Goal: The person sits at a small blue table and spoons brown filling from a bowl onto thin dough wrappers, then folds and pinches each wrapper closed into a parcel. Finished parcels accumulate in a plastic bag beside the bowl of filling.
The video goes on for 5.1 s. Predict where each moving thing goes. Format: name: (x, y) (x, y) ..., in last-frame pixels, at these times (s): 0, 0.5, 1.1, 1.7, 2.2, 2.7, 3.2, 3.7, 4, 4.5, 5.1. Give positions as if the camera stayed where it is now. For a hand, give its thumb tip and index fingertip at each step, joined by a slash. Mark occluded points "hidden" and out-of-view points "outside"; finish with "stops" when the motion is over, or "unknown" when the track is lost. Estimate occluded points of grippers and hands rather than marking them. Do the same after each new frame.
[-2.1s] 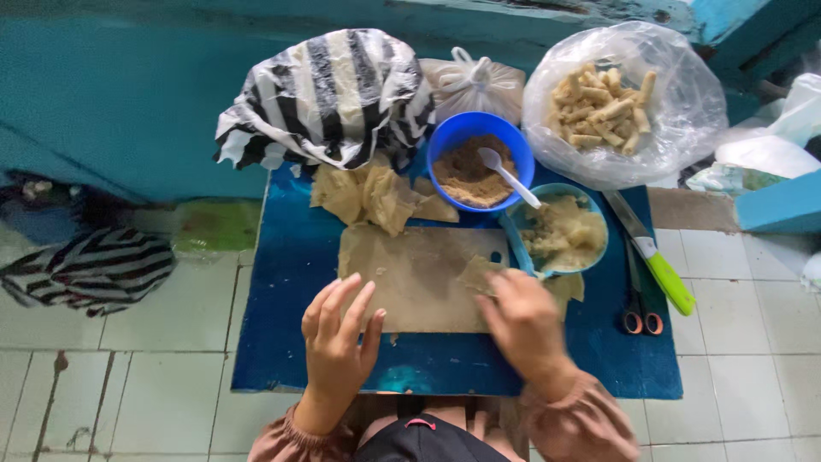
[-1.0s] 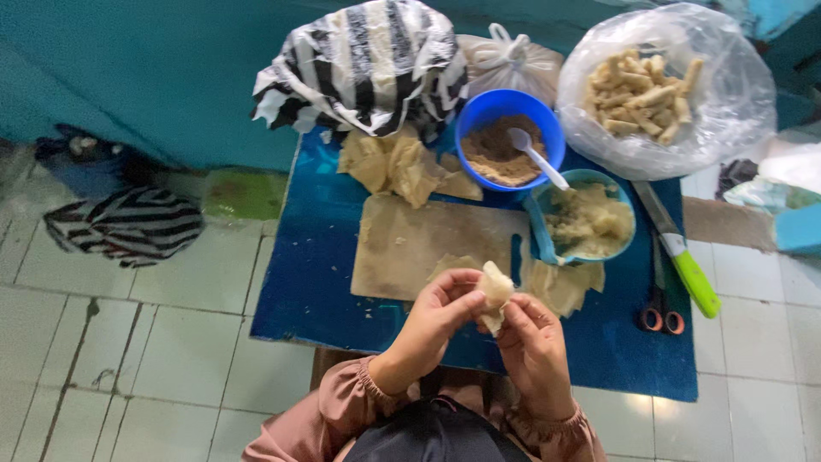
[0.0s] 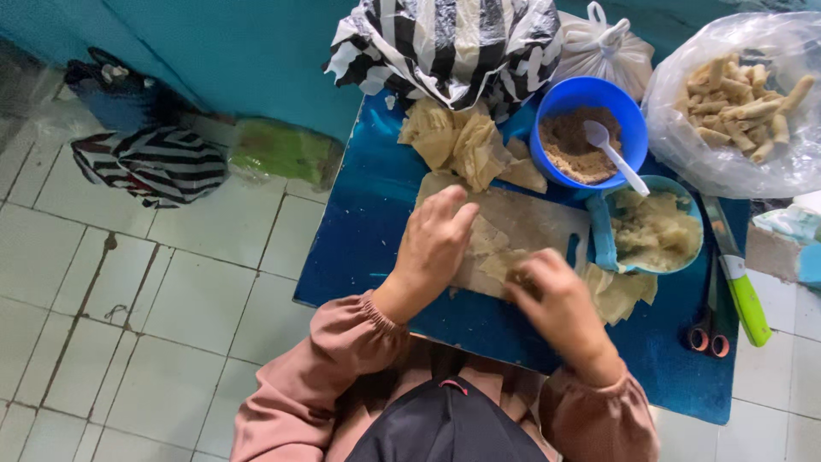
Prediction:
thin dough wrapper: (504, 266) (491, 282) (505, 335) (495, 295) (475, 242) (500, 259) (490, 253) (489, 252) (503, 249) stops
left hand: (466, 225)/(473, 204) (493, 284)/(505, 285) (507, 331)/(515, 328) (491, 289)/(495, 280) (461, 242)/(446, 232) (476, 245)/(474, 224) (472, 247)/(453, 224) (482, 247)/(463, 236) (483, 247)/(470, 239) (479, 250)/(460, 244) (478, 250)/(468, 243)
right hand: (514, 279)/(519, 270) (509, 305)/(511, 293) (592, 288)/(595, 283) (512, 291)/(506, 289) (494, 245)/(513, 222) (522, 256)/(526, 256) (602, 271)/(613, 262) (526, 264)/(490, 221) (554, 258)/(532, 215) (547, 285)/(524, 242) (612, 203)/(644, 181)

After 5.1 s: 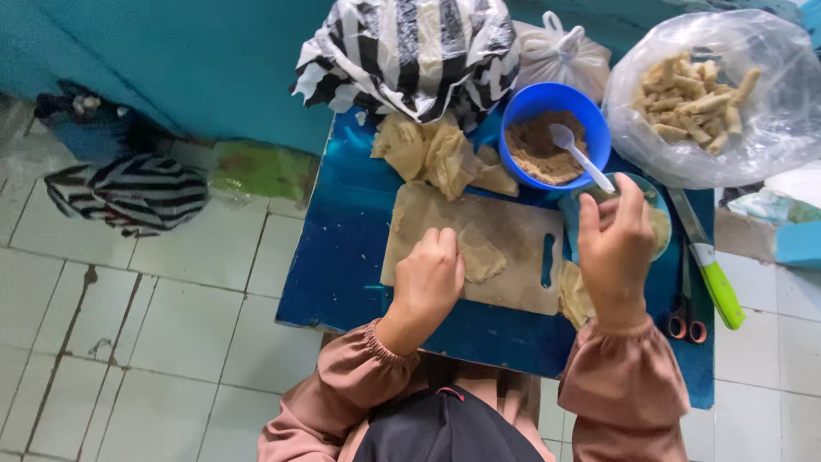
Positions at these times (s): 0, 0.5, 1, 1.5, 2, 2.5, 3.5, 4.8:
white plastic spoon: (581, 158) (555, 146) (563, 147) (573, 166) (514, 277) (545, 228) (562, 158) (562, 158)
left hand: (461, 255)/(450, 250) (459, 256)/(453, 253) (459, 256)/(452, 254) (455, 259)/(447, 256) (456, 260)/(451, 258) (465, 262)/(463, 258) (471, 258)/(466, 256) (461, 280)/(467, 266)
right hand: (585, 200)/(613, 177) (570, 146)/(565, 147) (603, 151)/(591, 151) (628, 181)/(611, 180) (553, 305)/(550, 291) (572, 278)/(579, 269) (509, 247)/(511, 235) (489, 261)/(492, 257)

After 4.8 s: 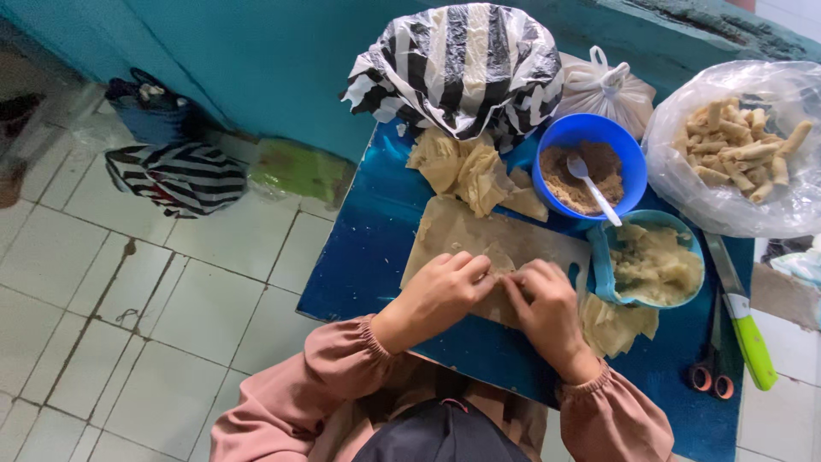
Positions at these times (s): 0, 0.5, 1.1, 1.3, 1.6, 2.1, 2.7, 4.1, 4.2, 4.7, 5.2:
thin dough wrapper: (499, 271) (498, 271) (495, 265) (488, 263) (488, 254) (498, 246) (513, 234) hidden hidden hidden hidden
pale dough wrapper scrap: hidden hidden hidden hidden hidden hidden hidden (650, 333) (685, 343) (666, 344) (648, 345)
triangular dough wrapper: hidden hidden hidden hidden hidden hidden hidden hidden hidden (583, 311) (564, 335)
left hand: (476, 298)/(484, 285) (481, 278)/(480, 273) (472, 270)/(476, 266) (479, 265)/(471, 257) (480, 250)/(469, 240) (476, 272)/(502, 233) (448, 231)/(460, 188) (456, 231)/(467, 207) (457, 233)/(469, 210) (499, 330)/(508, 314) (540, 334)/(556, 302)
right hand: (507, 283)/(510, 279) (502, 289)/(503, 277) (504, 278)/(504, 267) (500, 268)/(504, 262) (501, 268)/(496, 259) (501, 275)/(502, 249) (561, 221)/(566, 212) (661, 335)/(666, 334) (671, 350)/(680, 350) (593, 318)/(598, 315) (577, 340)/(567, 325)

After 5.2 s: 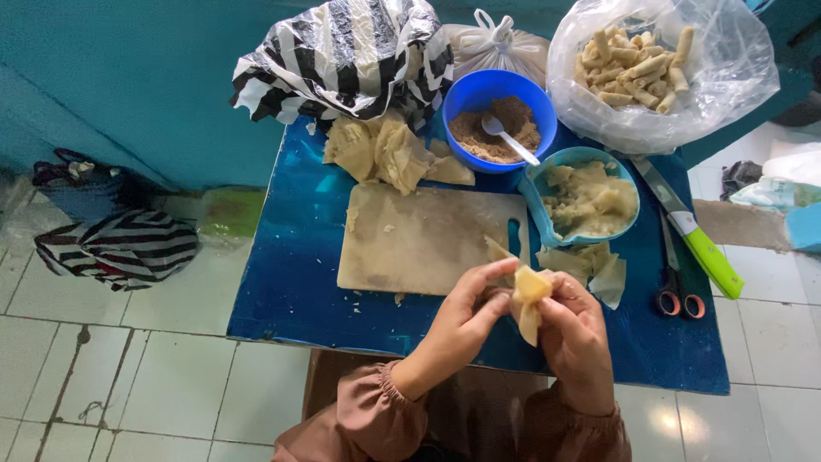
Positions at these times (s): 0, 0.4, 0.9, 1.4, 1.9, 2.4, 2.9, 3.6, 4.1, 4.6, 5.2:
triangular dough wrapper: (530, 295) (505, 283) (485, 290) (476, 291) (488, 300) (462, 290) (459, 271) (434, 227) (450, 249) (454, 259) (441, 274)
left hand: (505, 301)/(514, 263) (466, 299)/(466, 279) (480, 310)/(475, 301) (470, 307)/(476, 293) (469, 299)/(472, 290) (448, 285)/(456, 268) (456, 263)/(450, 258) (415, 236)/(410, 235) (441, 268)/(438, 258) (450, 288)/(444, 272) (441, 285)/(444, 288)
right hand: (545, 297)/(532, 286) (523, 292)/(516, 280) (500, 299)/(498, 295) (494, 302)/(494, 291) (512, 294)/(514, 288) (606, 294)/(611, 276) (482, 272)/(479, 265) (472, 233)/(474, 223) (461, 264)/(448, 266) (469, 279)/(467, 263) (449, 305)/(447, 289)

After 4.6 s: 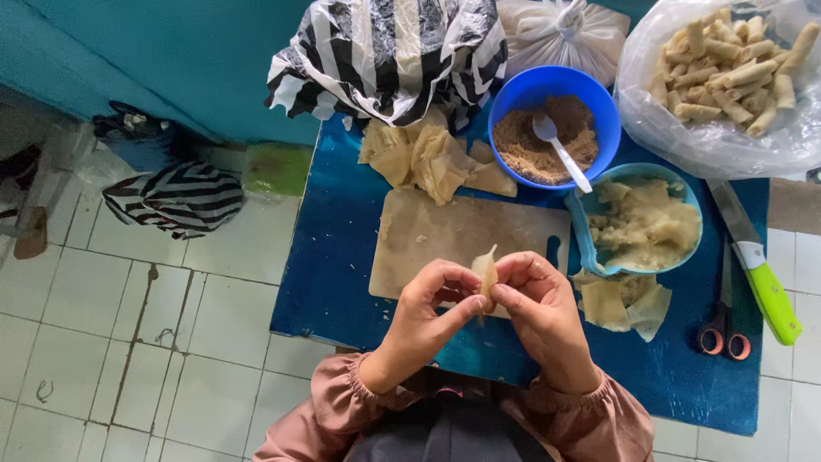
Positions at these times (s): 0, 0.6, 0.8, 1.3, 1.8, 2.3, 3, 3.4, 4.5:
triangular dough wrapper: (485, 276) (467, 286) (481, 298) (467, 294) (446, 295) (455, 242) stops
thin dough wrapper: (544, 286) (544, 286) (544, 286) (544, 286) (544, 286) (544, 286) (541, 308) (540, 306) (497, 300)
left hand: (478, 302)/(474, 284) (470, 291)/(473, 292) (456, 282)/(461, 286) (445, 284)/(454, 289) (446, 279)/(463, 270) (453, 240)/(449, 235) (517, 312)/(517, 270) (529, 297)/(533, 272) (474, 289)/(495, 278)
right hand: (498, 289)/(498, 272) (475, 315)/(475, 300) (506, 297)/(497, 288) (495, 296)/(498, 288) (481, 301)/(478, 284) (481, 238)/(483, 220) (572, 298)/(561, 293) (577, 304)/(572, 294) (619, 297)/(630, 291)

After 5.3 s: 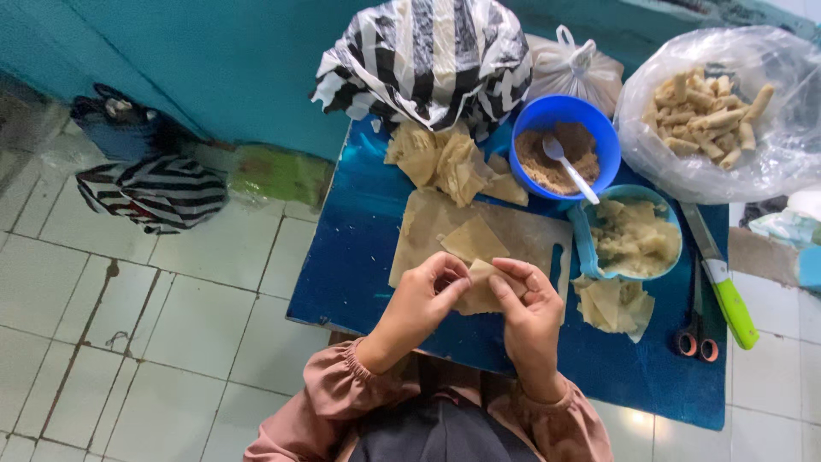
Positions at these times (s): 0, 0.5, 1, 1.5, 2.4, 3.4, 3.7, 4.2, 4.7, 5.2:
white plastic spoon: (570, 168) (570, 168) (570, 168) (570, 168) (570, 168) (570, 168) (570, 168) (570, 168) (563, 155) (565, 148)
thin dough wrapper: (480, 287) (465, 253) (466, 256) (467, 257) (478, 259) (471, 252) (472, 251) (511, 275) stops
left hand: (467, 283)/(466, 276) (452, 243)/(451, 239) (449, 243)/(449, 226) (446, 252)/(446, 235) (454, 274)/(461, 249) (448, 230)/(442, 229) (451, 227)/(440, 225) (484, 270)/(471, 265) (495, 278)/(487, 276) (489, 276)/(489, 266)
right hand: (495, 280)/(497, 261) (480, 253)/(483, 233) (580, 288)/(590, 273) (586, 281)/(595, 269) (520, 269)/(475, 230) (499, 298)/(484, 272) (489, 290)/(473, 269) (583, 242)/(598, 222) (575, 156)/(575, 153) (578, 132)/(571, 137)

